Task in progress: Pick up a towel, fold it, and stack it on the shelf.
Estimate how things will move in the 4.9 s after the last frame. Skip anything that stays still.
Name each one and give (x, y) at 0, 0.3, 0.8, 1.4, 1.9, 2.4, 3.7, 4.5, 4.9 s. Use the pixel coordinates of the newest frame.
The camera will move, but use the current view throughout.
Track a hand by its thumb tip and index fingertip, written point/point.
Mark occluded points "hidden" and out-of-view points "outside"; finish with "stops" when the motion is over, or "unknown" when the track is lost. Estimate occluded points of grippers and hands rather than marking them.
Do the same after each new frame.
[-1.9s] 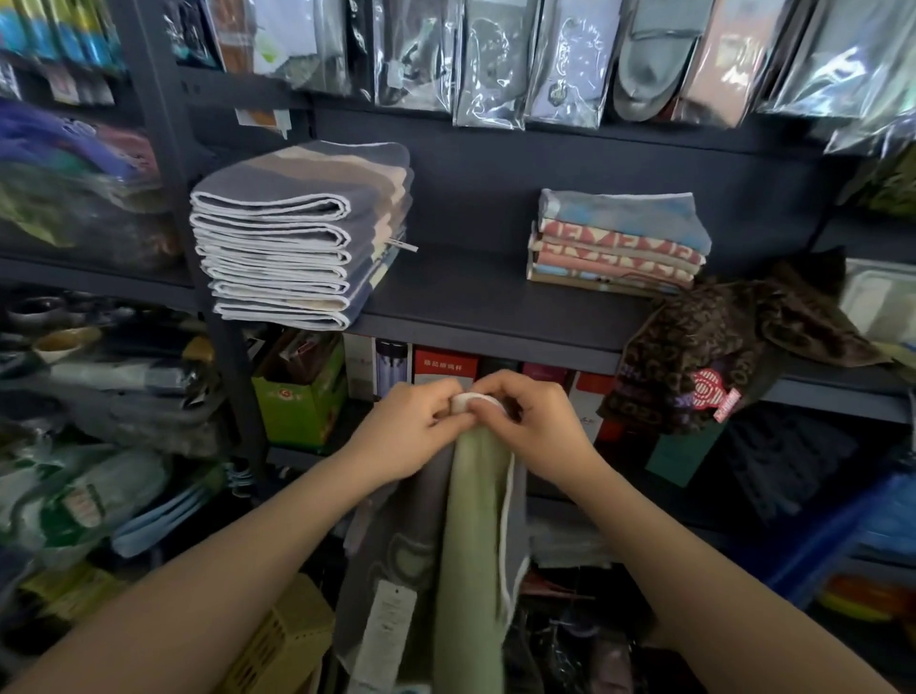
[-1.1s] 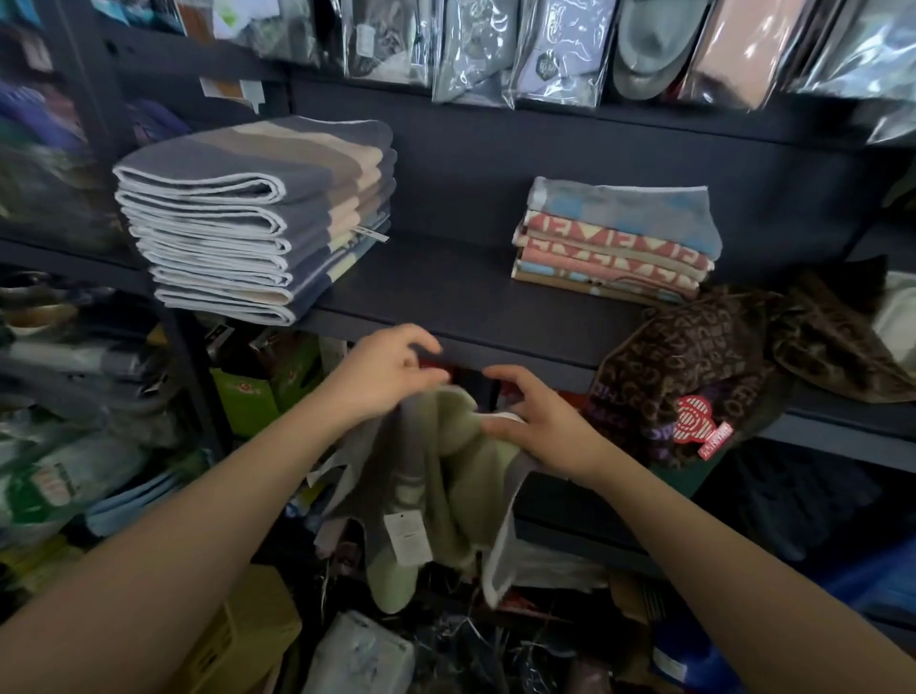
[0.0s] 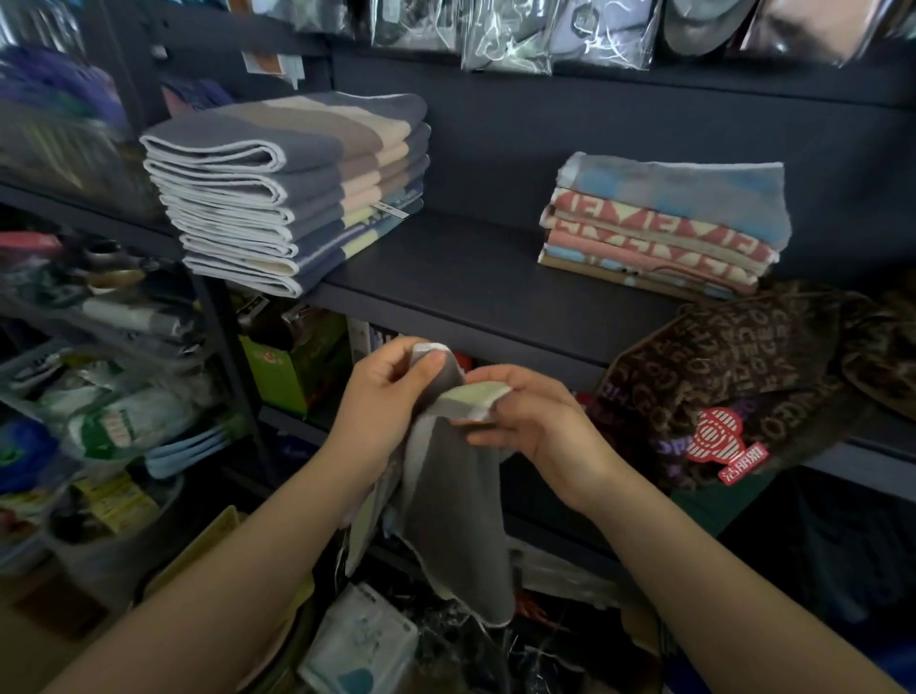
gray towel with green lining: (444, 494) (441, 524) (475, 539) (487, 540) (450, 519) (447, 540) (368, 527) (339, 518) (297, 530)
left hand: (439, 351)/(450, 354) (432, 364)/(454, 370) (440, 375)/(460, 384) (466, 385)/(484, 386) (415, 382)/(422, 378) (440, 413)/(419, 412) (372, 386)/(363, 417) (329, 385)/(334, 375) (307, 375)/(326, 370)
right hand: (479, 407)/(460, 384) (471, 394)/(477, 405) (459, 395)/(471, 405) (469, 397)/(478, 406) (468, 423)/(475, 442) (449, 447)/(448, 445) (417, 413)/(404, 417) (351, 406)/(359, 397) (338, 405)/(339, 402)

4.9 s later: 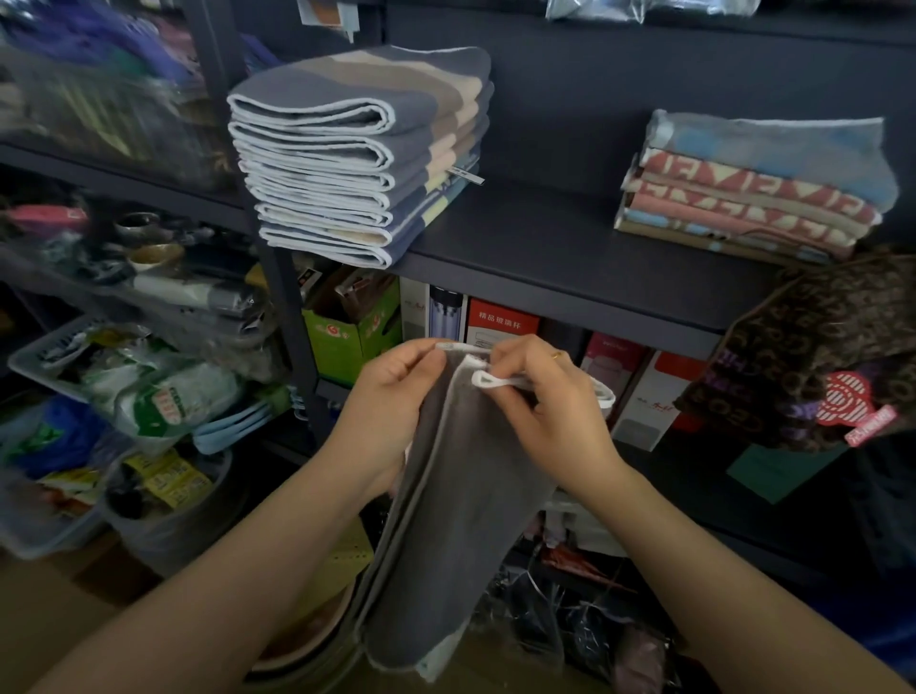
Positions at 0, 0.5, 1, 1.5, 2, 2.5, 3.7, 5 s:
gray towel with green lining: (458, 501) (458, 471) (462, 486) (428, 442) (397, 456) (337, 373) (357, 108) (381, 53)
left hand: (441, 348)/(465, 342) (454, 353)/(478, 345) (473, 368)/(486, 352) (353, 330)/(364, 330) (321, 315)/(334, 319) (268, 295)/(298, 256) outside (349, 25)/(344, 29)
right hand: (486, 377)/(488, 375) (480, 371)/(482, 366) (469, 375)/(486, 369) (486, 389)/(504, 394) (478, 332)/(483, 340) (435, 229)/(428, 216) outside (438, 61)/(440, 40)

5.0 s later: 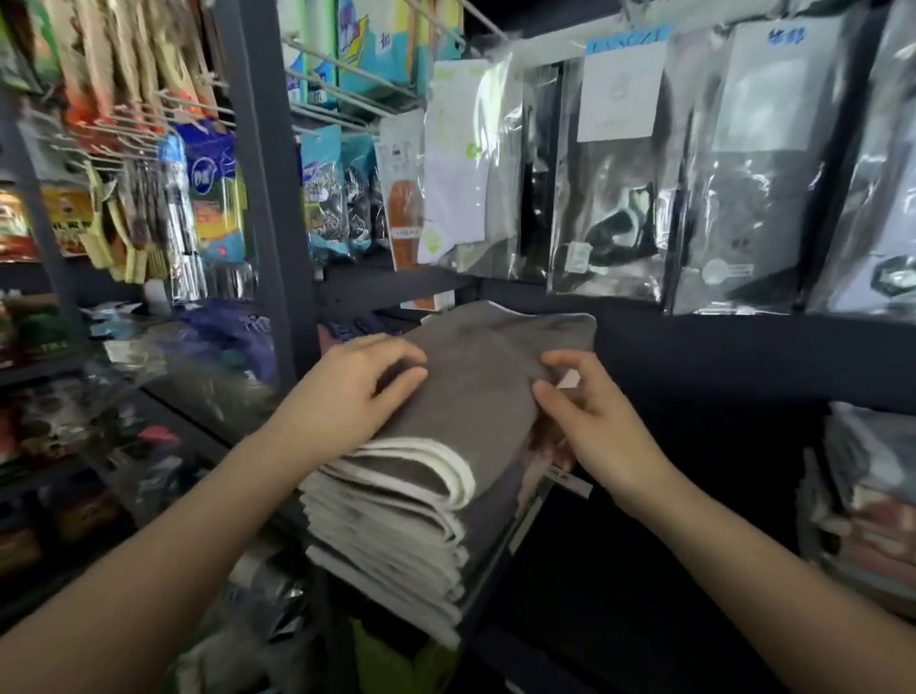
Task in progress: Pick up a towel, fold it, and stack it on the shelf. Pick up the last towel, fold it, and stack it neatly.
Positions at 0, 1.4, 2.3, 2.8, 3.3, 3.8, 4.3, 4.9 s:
gray towel with green lining: (465, 386) (442, 387) (471, 393) (464, 411) (473, 396) (453, 400) stops
left hand: (430, 364)/(427, 356) (433, 491)/(446, 428) (448, 330)/(422, 324) (496, 381)/(472, 337) (513, 463)/(487, 366) outside outside outside
right hand: (533, 384)/(536, 359) (486, 449)/(496, 428) (558, 333)/(570, 340) (513, 335)/(520, 317) (583, 395)/(596, 395) outside outside unknown

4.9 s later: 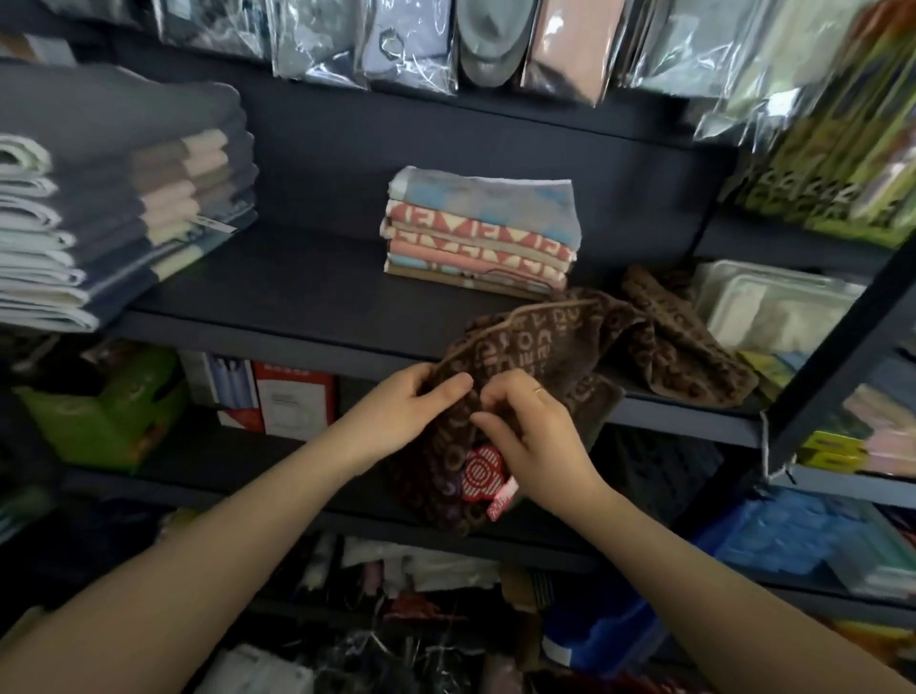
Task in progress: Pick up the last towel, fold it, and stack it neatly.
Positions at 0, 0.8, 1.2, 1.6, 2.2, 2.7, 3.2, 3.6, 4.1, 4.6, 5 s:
brown letter-patterned towel: (558, 372) (524, 417) (418, 470) outside outside (153, 648) (295, 547) (361, 571) (437, 640) (459, 589) (475, 617)
left hand: (470, 372)/(468, 375) (278, 414)/(216, 432) (100, 429)/(99, 468) (156, 549)/(140, 510) (30, 394)/(55, 438) (275, 516)/(273, 472) (244, 398)/(263, 425) (342, 443)/(344, 440) (450, 483)/(451, 462) (406, 450)/(420, 448) (443, 470)/(469, 467)
right hand: (475, 408)/(483, 410) (386, 375)/(396, 380) (201, 497)/(207, 534) (129, 524)/(131, 548) (265, 529)/(249, 555) (240, 499)/(253, 514) (418, 514)/(421, 536) (429, 493)/(421, 463) (431, 484)/(417, 476) (469, 503)/(455, 493) (464, 482)/(455, 478)

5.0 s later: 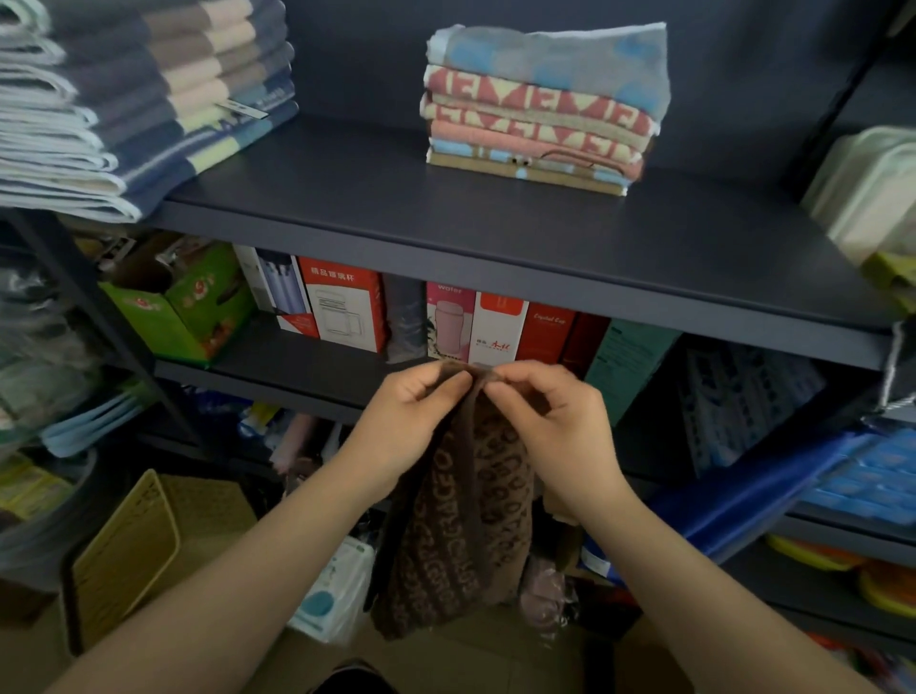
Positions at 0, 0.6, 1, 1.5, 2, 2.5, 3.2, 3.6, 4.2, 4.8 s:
brown letter-patterned towel: (458, 508) (484, 504) (471, 496) (476, 488) (466, 527) (453, 468) (447, 465) (487, 490) (469, 480) (489, 514)
left hand: (468, 370)/(496, 367) (498, 372)/(519, 380) (475, 372)/(494, 373) (418, 408)/(447, 375) (479, 440)/(453, 428) (395, 397)/(355, 407) (428, 343)/(434, 363) (485, 385)/(501, 355) (465, 352)/(456, 321) (485, 357)/(501, 344)
right hand: (488, 383)/(477, 376) (491, 382)/(502, 382) (496, 421)/(505, 420) (483, 407)/(486, 417) (497, 461)/(503, 462) (575, 412)/(594, 438) (532, 406)/(517, 403) (524, 370)/(504, 357) (498, 414)/(476, 411) (495, 372)/(495, 359)

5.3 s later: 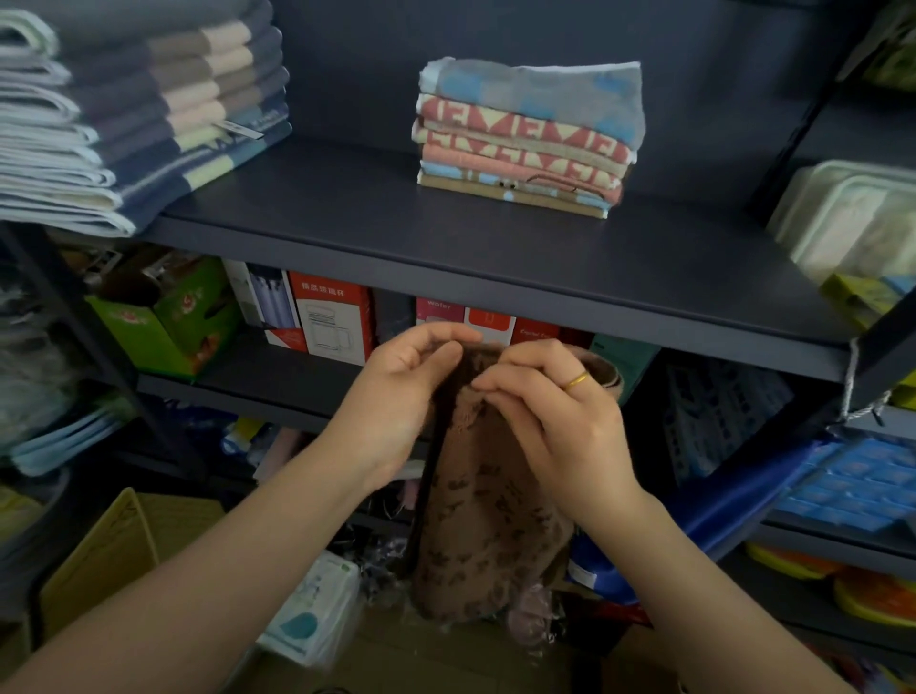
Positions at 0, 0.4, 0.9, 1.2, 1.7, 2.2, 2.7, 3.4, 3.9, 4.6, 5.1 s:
brown letter-patterned towel: (484, 494) (459, 528) (436, 474) (479, 444) (478, 494) (560, 466) (540, 514) (471, 471) (419, 412) (107, 241) (2, 51)
left hand: (459, 341)/(488, 335) (472, 357)/(510, 348) (408, 360)/(431, 351) (409, 371)/(420, 366) (410, 347)/(454, 351) (504, 428)/(499, 362) (488, 407)/(514, 394) (433, 382)/(408, 382) (352, 324)/(334, 322) outside outside
right hand: (493, 373)/(481, 364) (487, 362)/(475, 353) (519, 401)/(520, 403) (544, 359)/(558, 357) (557, 370)/(549, 371) (540, 362)/(552, 347) (547, 404)/(537, 366) (565, 377)/(582, 372) (506, 321)/(519, 312) (152, 9)/(145, 10) outside

